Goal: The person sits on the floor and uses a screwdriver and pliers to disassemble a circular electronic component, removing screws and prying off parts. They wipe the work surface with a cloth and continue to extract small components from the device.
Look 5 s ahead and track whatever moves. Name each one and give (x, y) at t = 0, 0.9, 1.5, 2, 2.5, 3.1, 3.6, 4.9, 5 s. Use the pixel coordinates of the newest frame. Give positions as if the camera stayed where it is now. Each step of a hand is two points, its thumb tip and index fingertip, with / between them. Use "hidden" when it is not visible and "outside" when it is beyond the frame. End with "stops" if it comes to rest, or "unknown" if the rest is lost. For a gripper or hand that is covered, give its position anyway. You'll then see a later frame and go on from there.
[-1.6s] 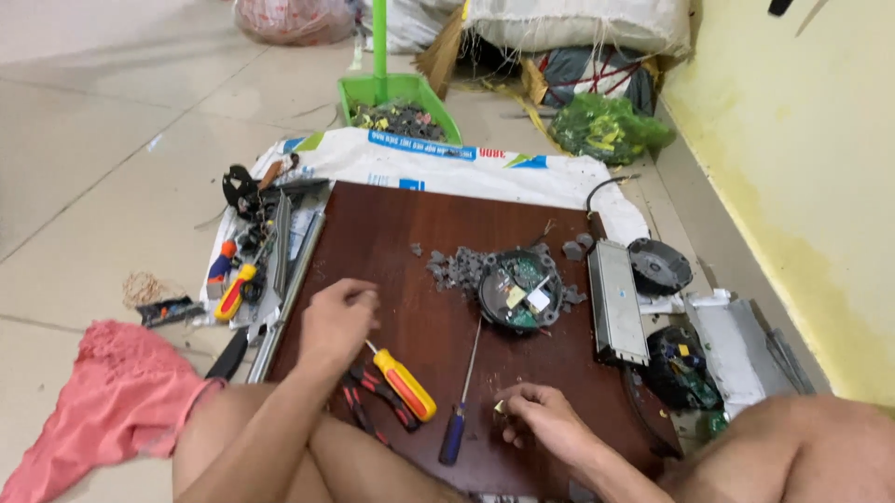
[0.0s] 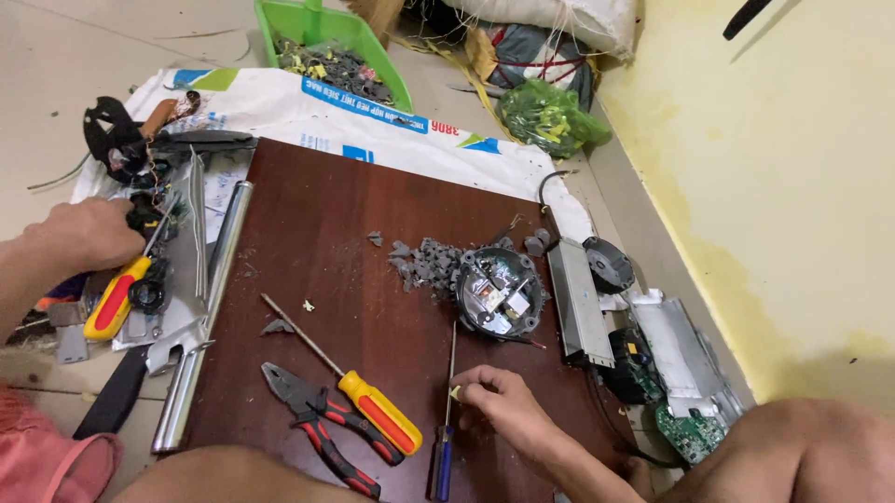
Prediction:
knife with wooden handle: (150, 131) (150, 131) (136, 138) (125, 143) (238, 290) (383, 363) (551, 448) (556, 502) outside
small yellow transformer component: (456, 393) (468, 400) (468, 405) (466, 412) (469, 413) (532, 434) (535, 441) (548, 433) (552, 432)
right hand: (463, 391)/(451, 389) (476, 399)/(465, 397) (476, 406)/(465, 402) (476, 413)/(462, 410) (484, 409)/(465, 410) (547, 434)/(528, 429) (547, 437)/(530, 433) (571, 440)/(541, 420) (574, 437)/(549, 421)

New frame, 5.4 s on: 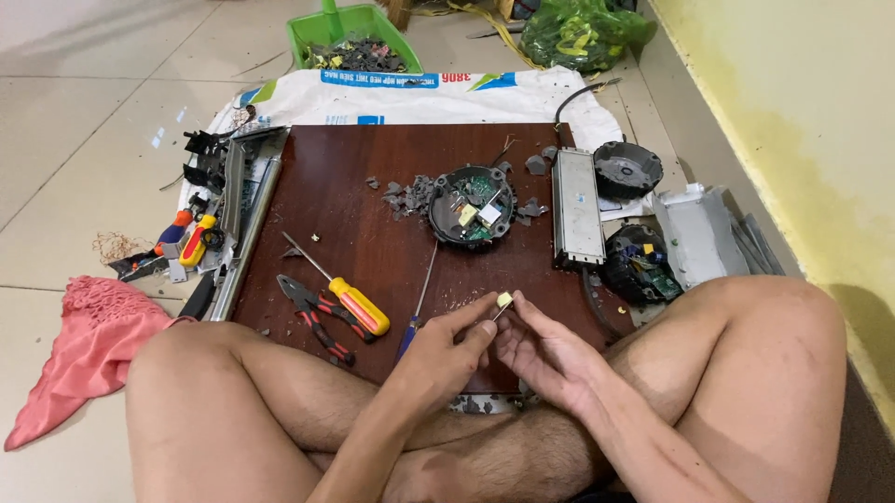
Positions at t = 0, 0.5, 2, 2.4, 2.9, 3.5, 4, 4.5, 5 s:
knife with wooden handle: (475, 344) hidden (409, 369) (488, 357) (482, 357) (481, 356) (468, 382) (473, 373) (478, 364)
small yellow transformer component: (503, 299) (499, 303) (418, 269) (524, 305) (512, 310) (507, 310) (512, 312) (509, 313) (508, 303)
left hand: (491, 328)/(492, 297) (487, 323)/(488, 300) (409, 325)/(427, 346) (502, 330)/(498, 300) (497, 334)/(497, 301) (489, 320)/(493, 311) (497, 314)/(498, 297) (487, 309)/(491, 299) (503, 315)/(504, 293)
right hand: (520, 298)/(509, 304) (513, 300)/(503, 299) (421, 282)/(422, 268) (538, 303)/(524, 300) (526, 307)/(513, 309) (517, 308)/(508, 307) (523, 305)/(512, 303) (521, 309)/(511, 310) (521, 311)/(509, 299)

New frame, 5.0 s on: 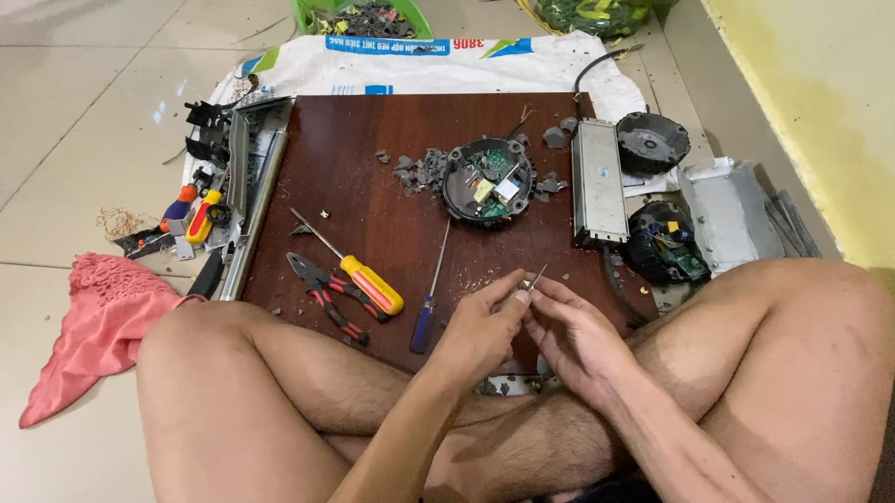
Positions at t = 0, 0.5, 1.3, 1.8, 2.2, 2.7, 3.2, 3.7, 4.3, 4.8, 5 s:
knife with wooden handle: (496, 347) (491, 344) (480, 375) (480, 371) (493, 352) (508, 356) (502, 375) (501, 353) (496, 350) (478, 345) (476, 342)
small yellow transformer component: (527, 284) (531, 280) (541, 275) (540, 279) (541, 279) (542, 284) (548, 277) (541, 283) stops
left hand: (524, 296)/(523, 273) (523, 301)/(519, 305) (522, 306)/(527, 328) (524, 304)/(526, 329) (527, 304)/(517, 320) (541, 303)/(542, 327) (541, 297)/(543, 314) (535, 303)/(524, 312) (531, 307)/(528, 325) (522, 312)/(519, 330) (519, 309)/(516, 325)
right hand: (541, 292)/(529, 279) (550, 280)/(532, 268) (559, 275)/(544, 263) (554, 278)/(539, 269) (556, 275)/(538, 271) (557, 276)/(538, 272) (564, 266)/(527, 282) (551, 276)/(526, 288) (544, 277)/(522, 292) (544, 282)/(528, 301) (545, 280)/(532, 303)

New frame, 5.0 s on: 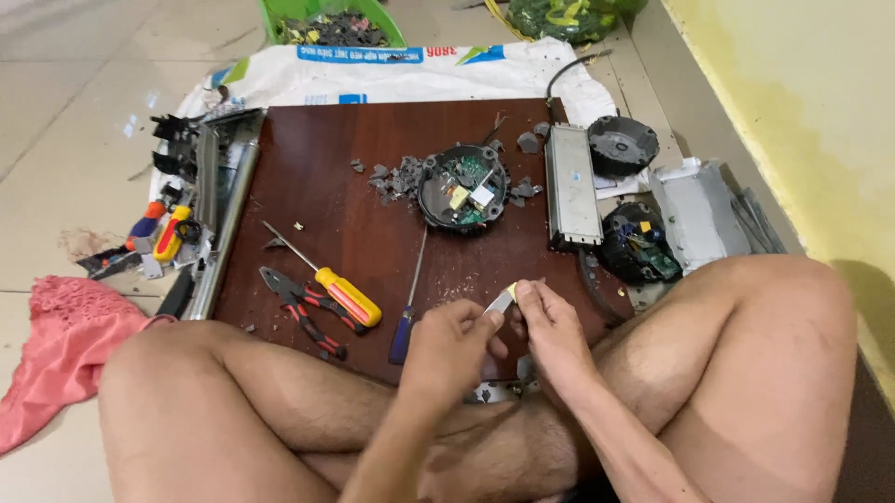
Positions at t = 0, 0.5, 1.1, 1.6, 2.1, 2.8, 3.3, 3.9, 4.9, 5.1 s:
knife with wooden handle: (454, 351) (419, 340) (404, 335) (382, 325) (404, 335) (422, 322) (424, 322) (378, 286) (405, 369) (396, 361)
small yellow transformer component: (513, 291) (498, 298) (495, 302) (492, 305) (490, 305) (502, 277) (506, 282) (502, 284) (502, 291) (495, 298)
left hand: (496, 315)/(493, 332) (473, 314)/(471, 332) (471, 314)/(464, 332) (459, 310)/(449, 325) (465, 319)/(455, 336) (475, 293)/(472, 308) (478, 293)/(479, 306) (432, 244)/(422, 268) (465, 303)/(457, 321) (465, 305)/(453, 324)
right hand: (522, 285)/(510, 308) (506, 292)/(499, 307) (497, 295)/(498, 321) (491, 303)/(492, 328) (491, 303)/(488, 326) (502, 277)/(503, 300) (504, 281)/(503, 304) (511, 287)/(490, 287) (507, 288)/(492, 307) (500, 296)/(485, 313)

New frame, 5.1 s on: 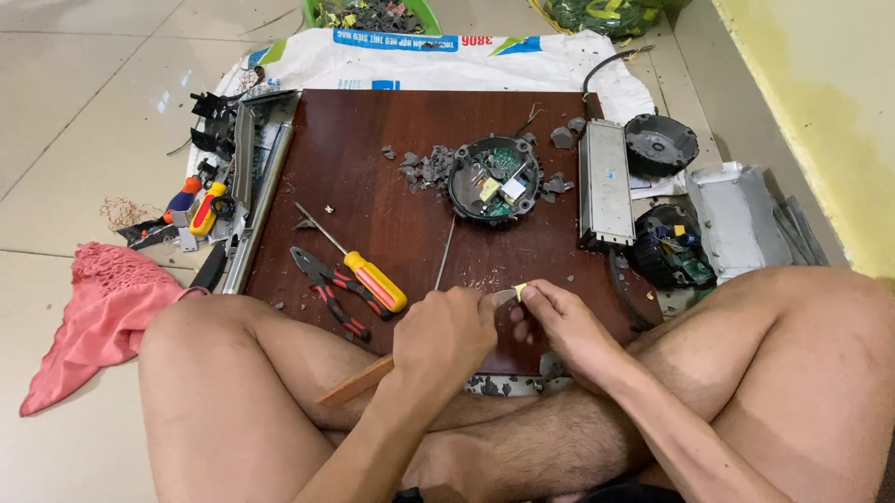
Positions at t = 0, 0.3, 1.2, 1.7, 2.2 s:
knife with wooden handle: (420, 348) (421, 349) (483, 335) (467, 316) (399, 226)
small yellow transformer component: (520, 292) (521, 290) (543, 274) (550, 272) (568, 285)
left hand: (491, 296)/(477, 315) (495, 292)/(479, 312) (523, 283)/(527, 313) (520, 283)/(515, 312) (442, 193)/(439, 224)
right hand: (525, 290)/(509, 306) (524, 289)/(514, 308) (547, 269)/(534, 290) (550, 270)/(547, 293) (566, 291)/(550, 305)

